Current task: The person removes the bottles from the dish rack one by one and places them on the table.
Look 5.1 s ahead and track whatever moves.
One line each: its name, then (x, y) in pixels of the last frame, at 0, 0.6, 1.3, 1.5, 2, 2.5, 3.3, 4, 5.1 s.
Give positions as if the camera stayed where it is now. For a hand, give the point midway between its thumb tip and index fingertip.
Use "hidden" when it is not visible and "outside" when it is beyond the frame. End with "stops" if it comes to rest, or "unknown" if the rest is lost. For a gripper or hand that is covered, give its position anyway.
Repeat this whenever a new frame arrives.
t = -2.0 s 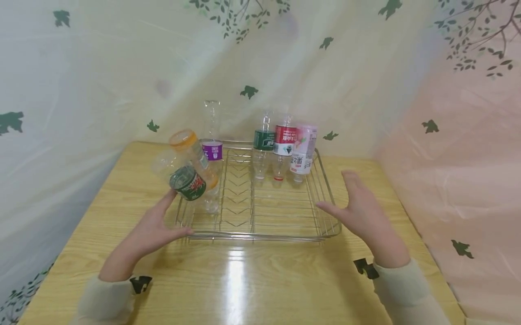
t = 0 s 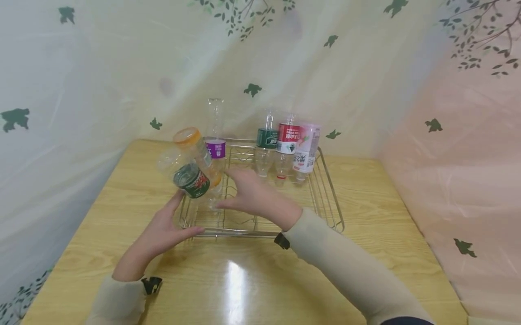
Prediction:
clear bottle with green floral label: (192, 181) (192, 181) (190, 181) (191, 182) (195, 173) (211, 164) (246, 161) (275, 165) (279, 176)
right hand: (219, 187) (199, 186) (193, 177) (193, 177) (198, 182) (210, 175) (246, 169) (275, 172) (283, 181)

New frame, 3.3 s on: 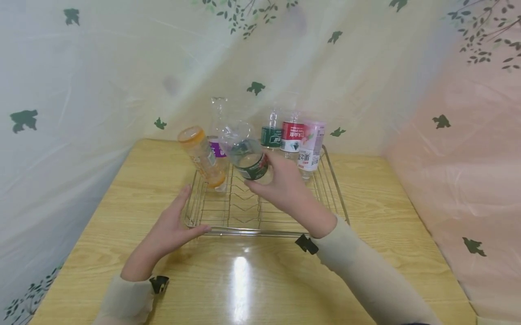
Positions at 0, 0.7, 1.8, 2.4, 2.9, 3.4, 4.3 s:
clear bottle with green floral label: (249, 160) (278, 164) (283, 175) (283, 179) (281, 181) (280, 185) (279, 190)
right hand: (250, 168) (279, 171) (287, 180) (290, 185) (290, 186) (289, 189) (287, 193)

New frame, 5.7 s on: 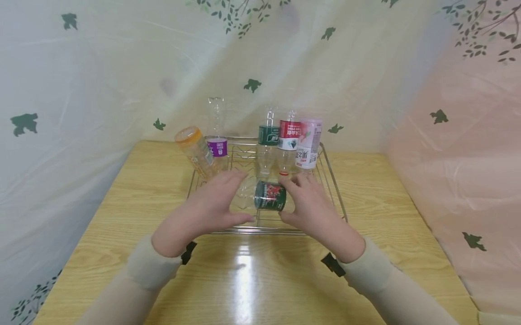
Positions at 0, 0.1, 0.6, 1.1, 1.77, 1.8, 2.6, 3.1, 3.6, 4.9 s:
clear bottle with green floral label: (271, 196) (270, 197) (264, 201) (261, 204) (259, 204) (260, 204) (248, 202) (236, 199) (230, 197) (210, 186)
left hand: (252, 195) (253, 195) (256, 200) (256, 208) (255, 209) (255, 209) (246, 204) (235, 200) (229, 201) (209, 189)
right hand: (281, 196) (280, 197) (276, 203) (271, 205) (270, 206) (269, 206) (272, 198) (278, 196) (287, 191) (310, 194)

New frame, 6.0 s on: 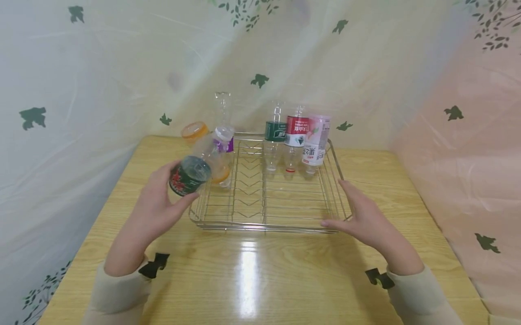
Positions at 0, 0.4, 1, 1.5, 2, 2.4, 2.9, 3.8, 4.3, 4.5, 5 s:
clear bottle with green floral label: (190, 175) hidden (167, 167) (166, 166) (159, 168) (161, 169) (164, 169) (168, 172) stops
left hand: (191, 179) (181, 177) (169, 175) (164, 173) (161, 174) (162, 175) (164, 176) (169, 180) (167, 181) (165, 177) (158, 167)

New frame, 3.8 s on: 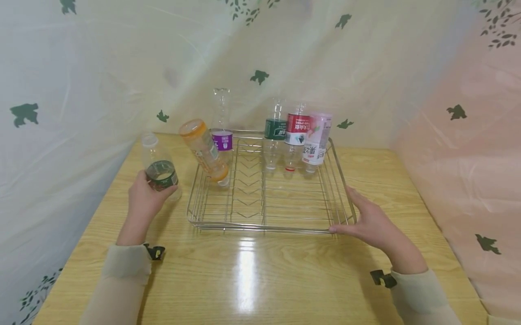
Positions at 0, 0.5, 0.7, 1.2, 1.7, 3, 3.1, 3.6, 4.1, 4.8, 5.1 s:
left hand: (166, 179) (164, 180) (161, 176) (154, 165) (151, 160) (144, 150) (144, 149) (155, 147) (173, 151) (188, 155) (192, 158)

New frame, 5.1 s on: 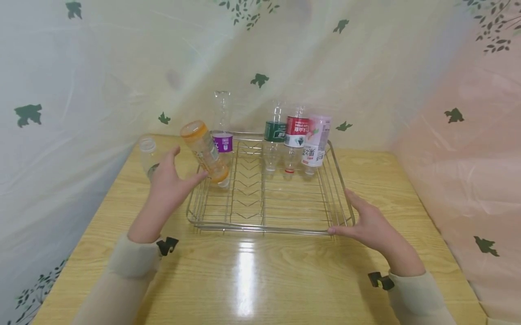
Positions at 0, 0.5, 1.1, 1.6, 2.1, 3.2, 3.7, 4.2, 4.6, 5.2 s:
clear bottle with orange label: (207, 153) (207, 153) (207, 153) (207, 153) (206, 153) (210, 153) (216, 151) (224, 154) (232, 160) (245, 171)
left hand: (193, 158) (198, 162) (205, 162) (207, 161) (210, 160) (216, 159) (224, 156) (230, 163) (235, 172) (243, 179)

